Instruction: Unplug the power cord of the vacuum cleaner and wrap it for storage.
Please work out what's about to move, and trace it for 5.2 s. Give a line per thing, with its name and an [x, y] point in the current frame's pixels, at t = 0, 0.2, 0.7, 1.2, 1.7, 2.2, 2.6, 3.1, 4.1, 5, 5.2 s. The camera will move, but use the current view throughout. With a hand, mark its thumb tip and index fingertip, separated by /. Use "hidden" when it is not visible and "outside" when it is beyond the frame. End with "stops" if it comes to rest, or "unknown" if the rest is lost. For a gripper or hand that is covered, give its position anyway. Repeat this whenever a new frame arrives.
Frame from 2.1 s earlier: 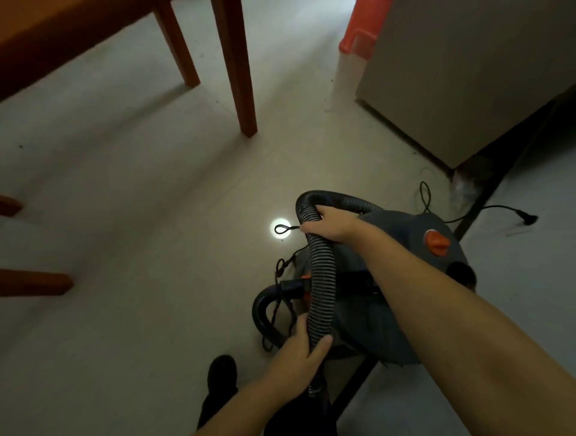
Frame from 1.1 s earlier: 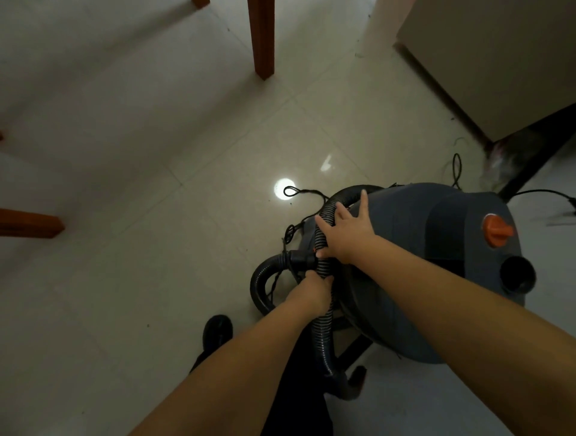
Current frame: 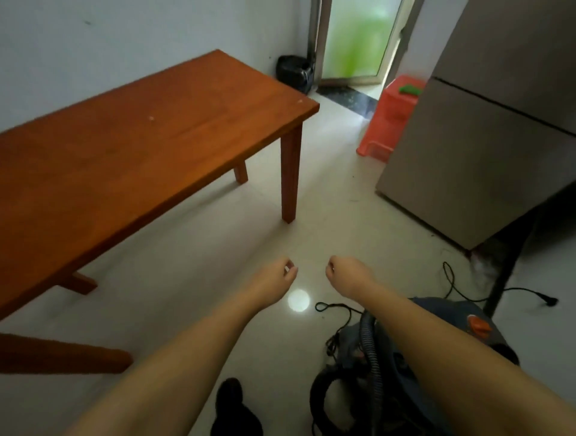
black power cord with plug: [452, 283] [452, 283] [452, 283] [452, 283] [452, 283] [452, 283] [452, 283] [456, 288] [527, 273] [329, 269] [338, 229]
left hand: [297, 266]/[293, 269] [261, 233]/[260, 236] [330, 181]/[326, 184] [418, 133]/[411, 140] [525, 137]/[519, 144] outside/[574, 214] [554, 266]/[554, 271] [552, 295]/[574, 300] [562, 178]/[545, 187] [427, 181]/[420, 179] [382, 158]/[382, 171]
right hand: [329, 264]/[334, 272] [299, 247]/[303, 256] [353, 212]/[353, 221] [434, 169]/[431, 175] [519, 181]/[509, 188] [566, 241]/[552, 249] [548, 289]/[537, 288] [560, 308]/[545, 300] outside/[574, 235] [309, 153]/[331, 140] [405, 157]/[404, 165]

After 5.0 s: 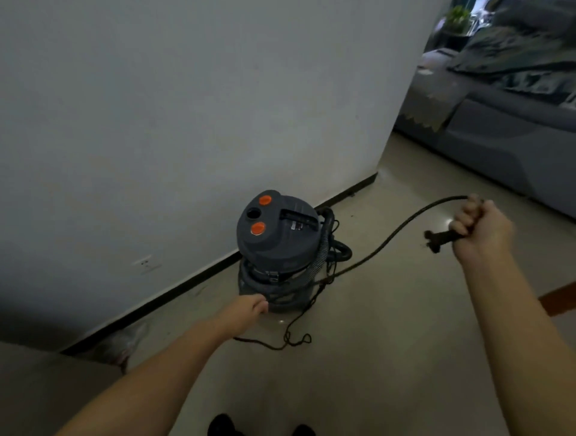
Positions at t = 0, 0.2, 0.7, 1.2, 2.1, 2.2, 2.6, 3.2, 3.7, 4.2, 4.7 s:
black power cord with plug: [387, 241] [353, 308] [400, 204] [373, 233] [346, 185] [357, 210] [346, 165] [364, 134] [362, 203] [319, 204] [314, 229]
left hand: [268, 301]/[268, 315] [342, 303]/[335, 302] [313, 242]/[307, 253] [396, 221]/[383, 224] [408, 189]/[404, 198] [392, 182]/[384, 186] [371, 143]/[333, 129] [390, 183]/[384, 188] [407, 143]/[396, 145] [356, 146]/[362, 140] [313, 172]/[312, 169]
right hand: [480, 203]/[468, 199] [353, 245]/[343, 255] [466, 178]/[466, 183] [381, 204]/[383, 214] [385, 159]/[382, 169] [389, 162]/[391, 175] [394, 109]/[406, 118] [413, 53]/[427, 50] [405, 139]/[419, 143] [365, 138]/[356, 141] [330, 171]/[316, 180]

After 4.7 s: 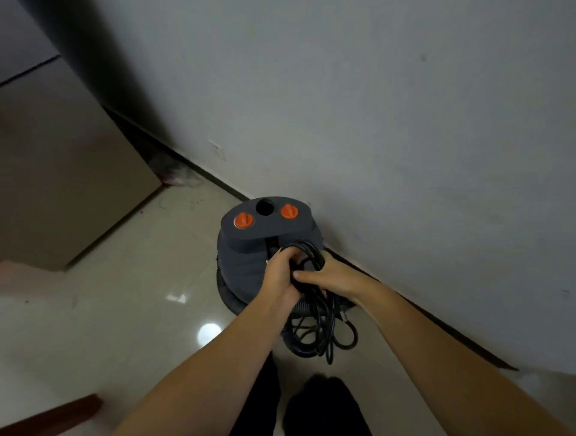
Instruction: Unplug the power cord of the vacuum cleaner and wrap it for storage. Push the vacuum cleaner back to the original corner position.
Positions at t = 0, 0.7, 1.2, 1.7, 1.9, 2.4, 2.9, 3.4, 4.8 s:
grey canister vacuum cleaner with orange knobs: [267, 252] [267, 252] [267, 252] [267, 252] [267, 252] [267, 252] [274, 250] [285, 270] outside
black power cord with plug: [320, 292] [329, 297] [324, 301] [321, 296] [310, 293] [283, 291] [318, 278] stops
left hand: [301, 251]/[308, 247] [295, 261]/[283, 253] [287, 268]/[267, 262] [286, 262]/[259, 248] [269, 255]/[252, 255] [248, 278]/[235, 280] [272, 278]/[259, 230] [292, 299]/[273, 257] outside
right hand: [286, 275]/[287, 260] [302, 269]/[303, 265] [288, 271]/[289, 264] [300, 251]/[304, 251] [288, 247]/[292, 247] [289, 245]/[287, 240] [276, 258]/[283, 256] [299, 277]/[299, 286] outside

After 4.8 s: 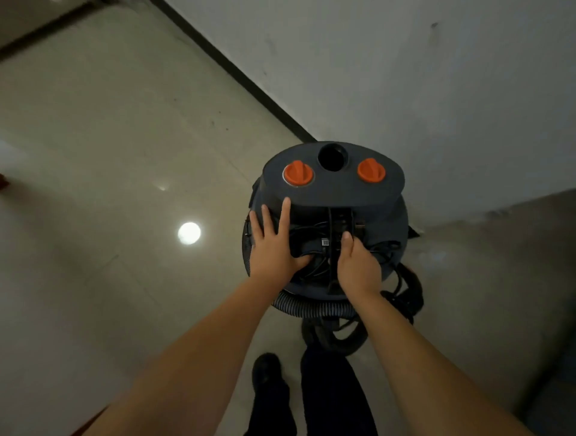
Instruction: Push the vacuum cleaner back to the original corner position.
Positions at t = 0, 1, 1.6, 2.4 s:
grey canister vacuum cleaner with orange knobs: [328, 225] outside outside outside
left hand: [312, 253]/[284, 196] [562, 404]/outside outside outside
right hand: [348, 230]/[341, 241] outside outside outside

